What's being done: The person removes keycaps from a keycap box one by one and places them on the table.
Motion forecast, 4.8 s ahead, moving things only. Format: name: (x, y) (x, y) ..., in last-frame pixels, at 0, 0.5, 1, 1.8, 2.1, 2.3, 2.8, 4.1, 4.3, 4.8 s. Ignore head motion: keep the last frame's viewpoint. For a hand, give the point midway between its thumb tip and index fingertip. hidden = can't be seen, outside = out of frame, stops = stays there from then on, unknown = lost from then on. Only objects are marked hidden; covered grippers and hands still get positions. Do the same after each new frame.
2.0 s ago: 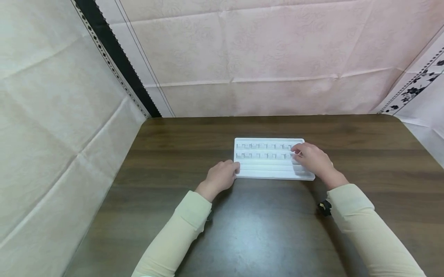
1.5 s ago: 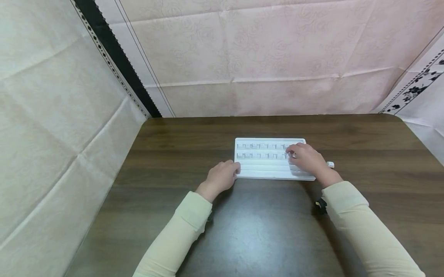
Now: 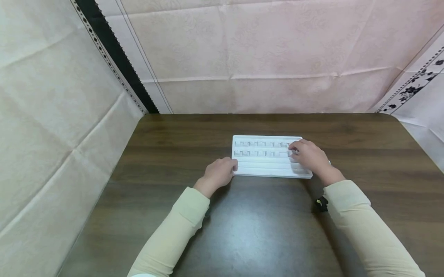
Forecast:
white keycap: (292, 152) (306, 151) (315, 155) (317, 159) stops
right hand: (290, 153) (303, 153) (312, 155) (315, 159) (315, 158) (313, 155) (306, 152) (279, 151) (276, 152) (274, 154)

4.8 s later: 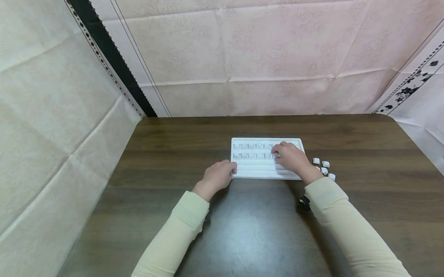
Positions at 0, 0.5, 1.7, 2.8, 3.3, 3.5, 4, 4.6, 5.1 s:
white keycap: (275, 156) (275, 155) (308, 155) (314, 162) stops
right hand: (273, 156) (273, 156) (306, 156) (311, 162) (311, 159) (307, 156) (295, 153) (280, 154) (269, 153)

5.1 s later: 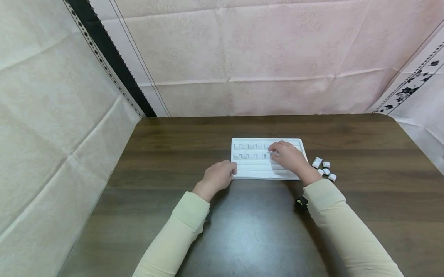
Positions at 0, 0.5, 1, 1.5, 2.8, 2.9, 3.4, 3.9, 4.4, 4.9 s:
white keycap: (268, 156) (267, 156) (268, 156) (276, 154) (317, 160) (318, 161) (323, 163) stops
right hand: (269, 153) (265, 156) (265, 155) (274, 154) (314, 161) (316, 161) (321, 163) (319, 163) (317, 158) (307, 154)

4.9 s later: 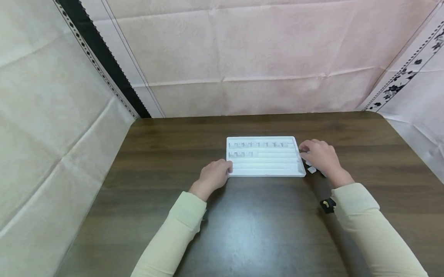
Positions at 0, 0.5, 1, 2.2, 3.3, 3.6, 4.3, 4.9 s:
white keycap: (255, 155) (255, 155) (255, 155) (255, 155) (255, 155) (255, 154) (269, 150) (291, 149)
right hand: (300, 151) (286, 152) (279, 151) (259, 153) (251, 155) (252, 154) (266, 150) (288, 150)

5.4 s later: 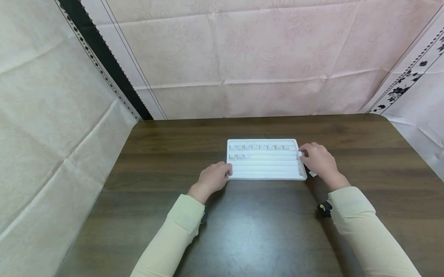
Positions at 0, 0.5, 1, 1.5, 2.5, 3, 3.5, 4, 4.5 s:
white keycap: (248, 157) (248, 157) (248, 157) (248, 157) (248, 157) (248, 157) (247, 157) (248, 156) (258, 154)
right hand: (299, 154) (304, 157) (305, 159) (296, 151) (256, 151) (247, 155) (244, 155) (246, 155) (257, 153)

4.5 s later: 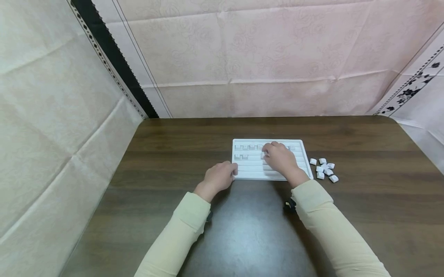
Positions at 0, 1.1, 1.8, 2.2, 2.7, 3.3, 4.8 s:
white keycap: (264, 155) (303, 157) (333, 163) (339, 169) stops
right hand: (263, 153) (302, 158) (331, 163) (337, 169) (336, 169) (328, 156) (275, 154)

